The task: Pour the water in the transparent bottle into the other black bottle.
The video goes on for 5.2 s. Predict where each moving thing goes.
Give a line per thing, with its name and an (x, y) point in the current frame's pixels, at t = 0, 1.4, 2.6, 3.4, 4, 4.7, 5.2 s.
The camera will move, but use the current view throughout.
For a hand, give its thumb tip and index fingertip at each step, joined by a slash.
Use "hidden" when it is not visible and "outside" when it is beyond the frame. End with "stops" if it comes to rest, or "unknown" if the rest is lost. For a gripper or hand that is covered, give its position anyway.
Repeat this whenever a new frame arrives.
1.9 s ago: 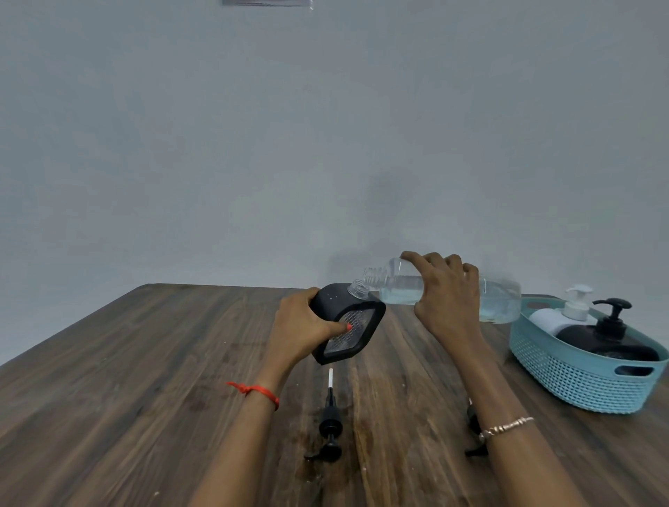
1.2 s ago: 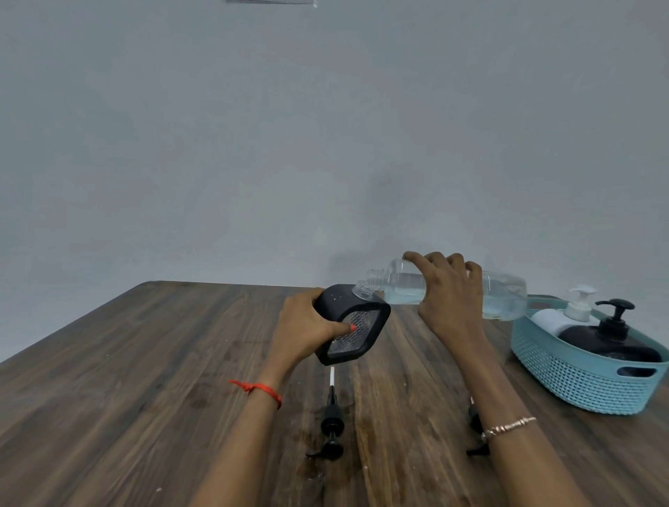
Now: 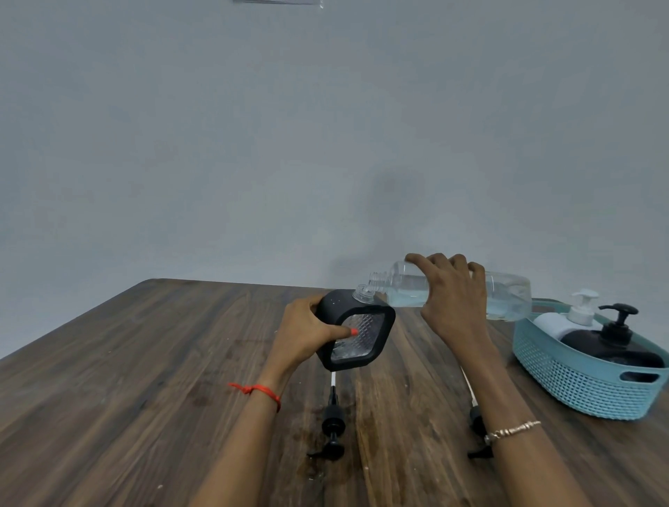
left hand: (356, 334)/(348, 308) (353, 340)/(343, 313) (351, 342)/(345, 315) (350, 343)/(345, 316) stops

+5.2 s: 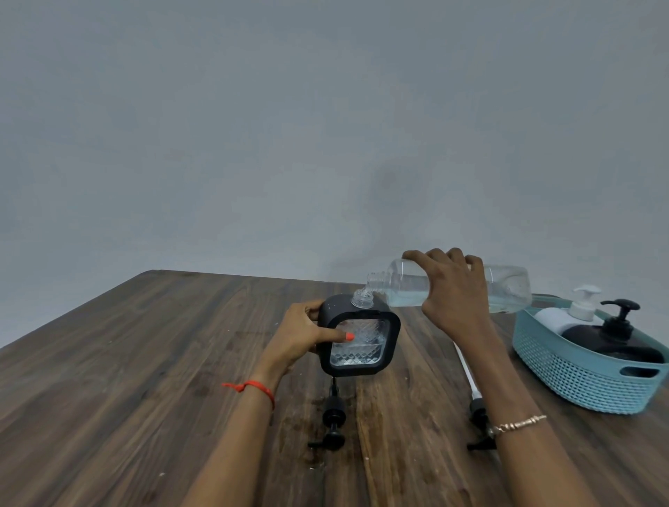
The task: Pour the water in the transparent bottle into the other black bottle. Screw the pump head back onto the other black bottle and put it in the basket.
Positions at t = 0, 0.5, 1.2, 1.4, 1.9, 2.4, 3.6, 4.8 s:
black square bottle with clear window: (359, 336) (360, 335) (342, 329) (336, 326) (312, 320) (316, 316) (349, 329) (348, 329)
tall transparent bottle: (453, 285) (432, 294) (427, 334) stops
black pump head with short tube: (334, 414) (334, 414) (334, 414) (334, 414) (334, 414) (367, 316) (355, 277) (352, 278)
left hand: (351, 340)/(347, 311) (349, 341)/(347, 311) (335, 334)/(332, 303) (329, 330)/(326, 299) (306, 323)/(300, 295) (309, 323)/(305, 291) (340, 331)/(342, 295) (337, 329)/(340, 296)
right hand: (440, 286)/(407, 248) (417, 304)/(413, 251) (416, 337)/(420, 299) (427, 297)/(475, 251) (360, 401)/(317, 393) (363, 344)/(351, 315) (347, 283)/(350, 275) (341, 278)/(348, 281)

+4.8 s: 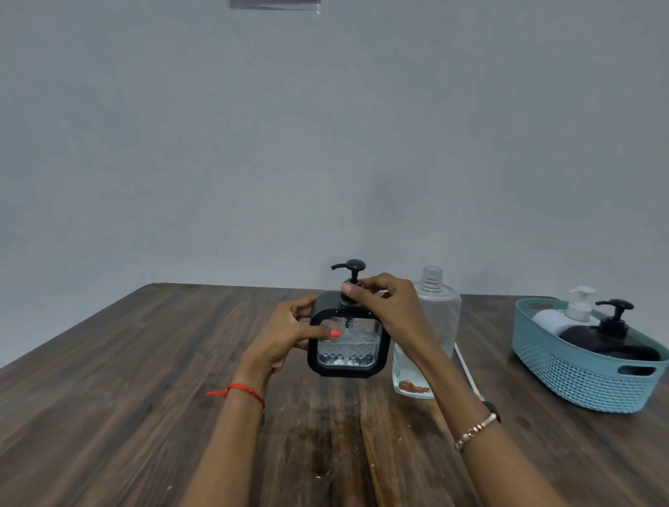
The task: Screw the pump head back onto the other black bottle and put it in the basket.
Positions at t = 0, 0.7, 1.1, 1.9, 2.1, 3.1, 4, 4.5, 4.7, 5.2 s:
right hand: (341, 286)/(348, 289) (347, 287)/(353, 271) (347, 294)/(347, 274) (329, 297)/(354, 293) (336, 298)/(341, 282) (329, 292)/(341, 280) (336, 291)/(346, 278) (336, 286)/(341, 274) (336, 287)/(351, 273) (335, 293)/(350, 274)

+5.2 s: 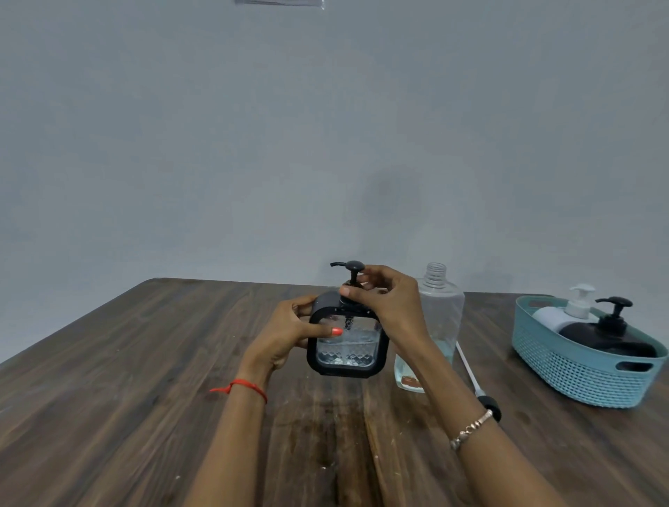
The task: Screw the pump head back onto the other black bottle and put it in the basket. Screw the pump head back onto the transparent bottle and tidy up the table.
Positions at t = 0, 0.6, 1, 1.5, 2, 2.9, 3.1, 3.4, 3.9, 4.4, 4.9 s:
black square bottle with clear window: (347, 336) (371, 309) (453, 255) (574, 247) (564, 267) (551, 301) (545, 302) (541, 306) stops
black pump head with short tube: (352, 287) (375, 257) (467, 190) (586, 199) (572, 233) (565, 295) (561, 296) (567, 296) stops
black pump head with long tube: (489, 407) (489, 407) (489, 407) (489, 407) (489, 407) (489, 407) (489, 407) (489, 407) (489, 407) (531, 292) (571, 226)
left hand: (339, 335)/(340, 303) (363, 304)/(359, 277) (454, 245)/(437, 222) (575, 238)/(550, 216) (564, 260)/(550, 245) (561, 301)/(546, 305) (554, 303)/(532, 299) (542, 290)/(533, 281) (487, 251)/(478, 234) (446, 321)/(395, 280) (437, 316)/(415, 286)
right hand: (340, 288)/(354, 270) (396, 299)/(400, 266) (492, 238)/(492, 220) (609, 234)/(610, 218) (597, 264)/(594, 249) (601, 312)/(602, 321) (607, 313)/(593, 316) (641, 281)/(611, 267) (476, 360)/(504, 375) (526, 300)/(524, 297) (587, 236)/(555, 226)

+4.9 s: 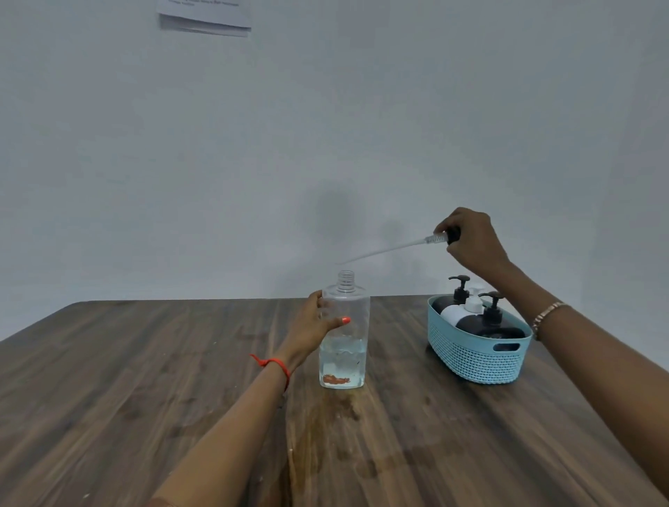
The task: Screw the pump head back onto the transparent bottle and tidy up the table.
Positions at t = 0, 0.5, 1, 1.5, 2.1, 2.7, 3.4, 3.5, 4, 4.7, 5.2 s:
tall transparent bottle: (344, 336) (326, 337) (310, 337) (314, 338) (312, 341) (311, 341) (311, 328) (310, 331) (315, 334) (313, 337) (309, 338)
black pump head with long tube: (450, 235) (431, 229) (424, 218) (346, 207) (312, 262) (310, 272) (319, 257) (322, 256) (323, 256) (326, 259) (317, 261)
left hand: (348, 318)/(332, 293) (330, 319)/(317, 294) (315, 319)/(301, 294) (318, 321)/(303, 294) (316, 320)/(300, 296) (325, 328)/(304, 299) (318, 310)/(303, 280) (320, 310)/(304, 279) (325, 311)/(305, 281) (325, 314)/(306, 283) (319, 316)/(299, 285)
right hand: (461, 243)/(438, 235) (446, 229)/(422, 226) (434, 222)/(409, 218) (358, 206)/(348, 225) (333, 266)/(286, 246) (319, 273)/(315, 263) (314, 259)/(315, 244) (311, 261)/(315, 247) (307, 255)/(328, 261) (308, 264)/(315, 251) (299, 265)/(303, 255)

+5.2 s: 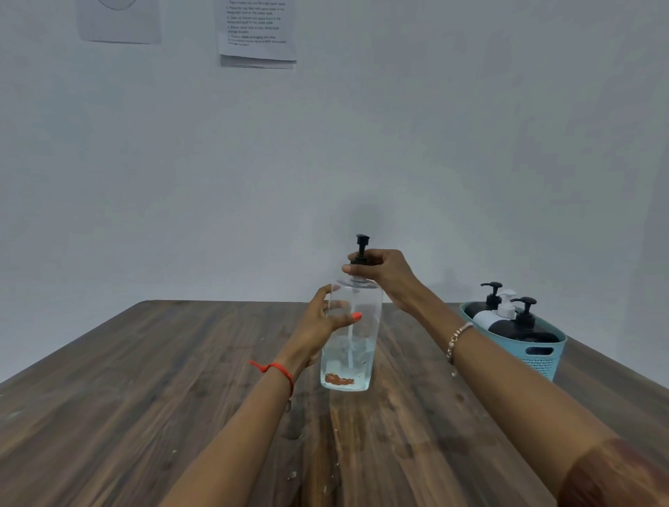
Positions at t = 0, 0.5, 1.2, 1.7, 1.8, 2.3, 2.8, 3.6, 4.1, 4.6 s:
tall transparent bottle: (351, 333) (351, 330) (352, 335) (351, 342) (350, 344) (361, 350) (365, 347) (371, 336) (396, 300) (416, 284)
black pump head with long tube: (360, 264) (354, 260) (358, 265) (360, 274) (361, 276) (369, 283) (372, 282) (375, 274) (401, 254) (419, 249)
left hand: (361, 313)/(342, 286) (360, 308)/(338, 285) (364, 315)/(339, 289) (362, 325)/(342, 295) (362, 327)/(343, 298) (374, 333)/(354, 305) (378, 331)/(359, 302) (382, 320)/(361, 295) (404, 287)/(387, 269) (424, 272)/(408, 259)
right hand: (344, 268)/(347, 260) (342, 263)/(345, 256) (348, 266)/(348, 261) (360, 258)/(365, 242) (358, 260)/(369, 249) (357, 267)/(382, 272) (375, 264)/(370, 262) (379, 288)/(381, 277) (408, 288)/(411, 273) (430, 274)/(433, 263)

